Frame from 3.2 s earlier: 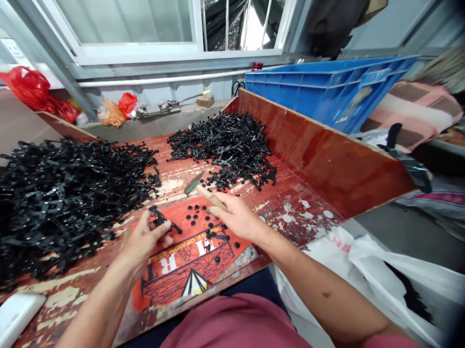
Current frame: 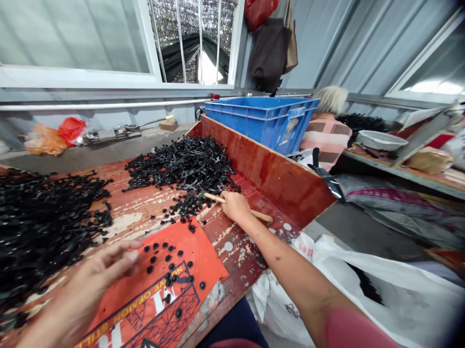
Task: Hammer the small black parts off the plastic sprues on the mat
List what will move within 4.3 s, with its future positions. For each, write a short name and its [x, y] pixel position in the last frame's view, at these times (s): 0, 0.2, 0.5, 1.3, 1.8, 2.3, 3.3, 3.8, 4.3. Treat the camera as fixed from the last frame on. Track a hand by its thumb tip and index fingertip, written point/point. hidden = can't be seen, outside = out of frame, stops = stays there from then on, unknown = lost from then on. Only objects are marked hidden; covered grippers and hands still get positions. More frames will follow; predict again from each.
small hammer with green head and wooden handle: [231, 205] [232, 194] [235, 239] [232, 267] [232, 289] [225, 301] [214, 314] [224, 288] [222, 299]
black plastic sprue: hidden hidden [209, 227] [140, 317] [162, 312] [164, 316] [163, 314] [157, 330] [165, 317]
left hand: [141, 253]/[137, 247] [176, 261]/[176, 256] [191, 249]/[190, 243] [144, 306]/[141, 329] [173, 307]/[164, 342] [174, 307]/[162, 344] [172, 312]/[166, 345] [162, 306]/[158, 336] [169, 310]/[159, 345]
right hand: [222, 203]/[220, 202] [226, 199]/[226, 202] [218, 228]/[215, 230] [227, 279]/[220, 274] [230, 300]/[226, 305] [228, 305]/[206, 287] [217, 324]/[198, 291] [222, 294]/[205, 266] [224, 302]/[204, 283]

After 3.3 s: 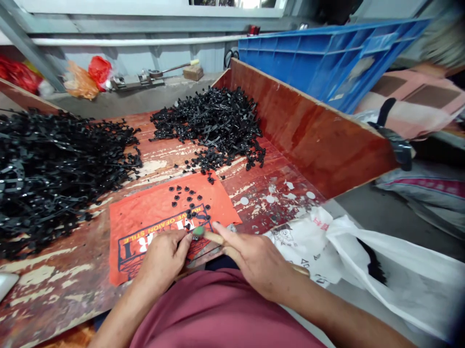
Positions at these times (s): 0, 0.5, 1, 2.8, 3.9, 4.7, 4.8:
small hammer with green head and wooden handle: [227, 243] [239, 224] [235, 233] [173, 231] [197, 234] [197, 226] [197, 234]
black plastic sprue: [185, 235] [180, 243] [186, 237] [95, 263] [161, 229] stops
left hand: [191, 235]/[186, 254] [184, 229]/[180, 248] [189, 233]/[181, 253] [90, 253]/[101, 258] [162, 226]/[169, 233] stops
right hand: [228, 250]/[215, 224] [237, 229]/[223, 205] [237, 236]/[220, 220] [175, 227]/[173, 230] [196, 236]/[183, 218] stops

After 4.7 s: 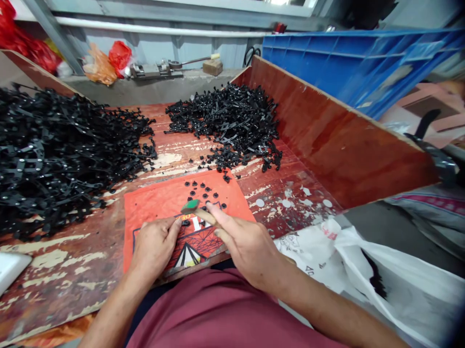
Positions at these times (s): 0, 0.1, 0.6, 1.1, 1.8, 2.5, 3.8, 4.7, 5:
small hammer with green head and wooden handle: [218, 224] [216, 232] [207, 223] [193, 222] [233, 226] [217, 231] [220, 220] [211, 230] [211, 231]
black plastic sprue: [179, 223] [178, 221] [138, 230] [122, 242] [177, 222] [173, 224] stops
left hand: [179, 220]/[182, 231] [180, 220]/[183, 230] [146, 230]/[145, 223] [134, 239]/[132, 229] [188, 220]/[175, 219] [186, 218]/[174, 220] [177, 220]/[169, 219] [185, 219]/[172, 219] [182, 221]/[171, 220]
right hand: [216, 233]/[203, 211] [214, 235]/[202, 214] [204, 223]/[205, 225] [190, 221]/[188, 221] [236, 229]/[217, 212] [218, 236]/[203, 215] [222, 224]/[209, 205] [213, 233]/[197, 212] [210, 235]/[196, 214]

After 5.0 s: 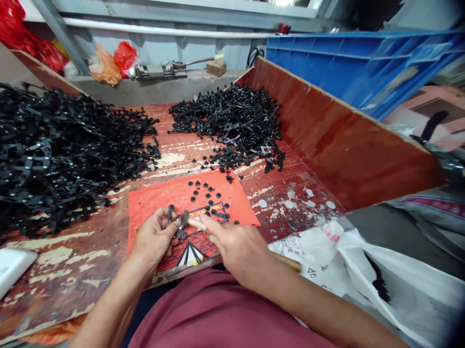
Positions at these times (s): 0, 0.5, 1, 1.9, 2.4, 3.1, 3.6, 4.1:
small hammer with green head and wooden handle: [214, 231] [226, 217] [224, 221] [227, 211] [213, 262] [247, 224] [279, 236] [274, 231]
black plastic sprue: [174, 222] [172, 223] [176, 223] [175, 220] [191, 243] [182, 221] [225, 227] [165, 209]
left hand: [186, 221]/[175, 220] [182, 220]/[171, 218] [187, 220]/[175, 217] [184, 217]/[174, 216] [187, 246]/[173, 234] [203, 214]/[192, 224] [235, 220]/[221, 234] [172, 198]/[169, 203]
right hand: [214, 236]/[200, 214] [227, 221]/[210, 200] [226, 225]/[209, 203] [222, 217]/[211, 202] [217, 263]/[209, 257] [247, 231]/[234, 215] [278, 238]/[265, 227] [274, 234]/[262, 221]

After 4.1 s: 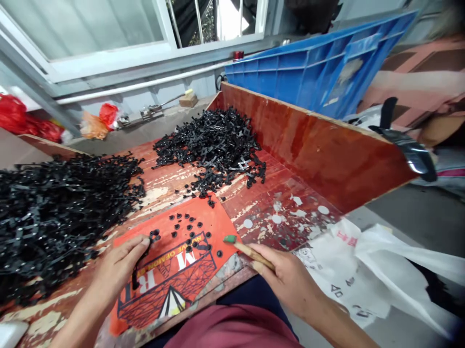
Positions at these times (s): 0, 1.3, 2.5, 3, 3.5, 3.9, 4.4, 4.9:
small hammer with green head and wooden handle: [256, 257] [170, 198] [214, 191] [192, 215] [189, 206] [184, 208] [182, 211] [198, 208]
black plastic sprue: [144, 251] [153, 219] [161, 216] [164, 217] [165, 217] [165, 218] [151, 217] [143, 214]
left hand: [148, 240]/[151, 242] [164, 210]/[170, 220] [167, 213]/[167, 225] [163, 213]/[169, 220] [164, 219]/[163, 225] [164, 220]/[167, 225] [156, 211]/[157, 221] [148, 219]/[148, 207]
right hand: [257, 260]/[243, 247] [164, 207]/[160, 208] [213, 194]/[203, 180] [189, 217]/[178, 206] [190, 208]/[174, 197] [187, 213]/[173, 199] [183, 214]/[172, 201] [201, 212]/[186, 198]

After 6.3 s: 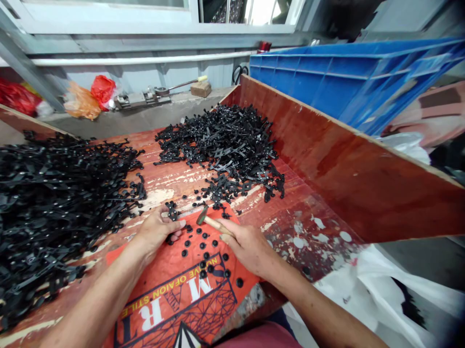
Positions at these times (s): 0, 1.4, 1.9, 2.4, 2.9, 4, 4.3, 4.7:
small hammer with green head and wooden handle: [227, 231] [226, 231] [226, 235] [219, 229] [225, 231] [220, 233] [217, 234] [198, 252]
black plastic sprue: [174, 214] [169, 215] [170, 215] [171, 216] [171, 215] [168, 215] [169, 217] [175, 239]
left hand: [189, 222]/[175, 210] [184, 221]/[165, 211] [187, 222]/[167, 210] [188, 222]/[169, 212] [188, 224]/[168, 211] [187, 222]/[167, 212] [187, 223]/[165, 214] [178, 255]/[171, 247]
right hand: [226, 235]/[212, 219] [226, 233]/[209, 213] [226, 235]/[209, 215] [219, 235]/[203, 210] [226, 234]/[210, 213] [220, 238]/[203, 218] [216, 235]/[200, 217] [198, 254]/[197, 265]

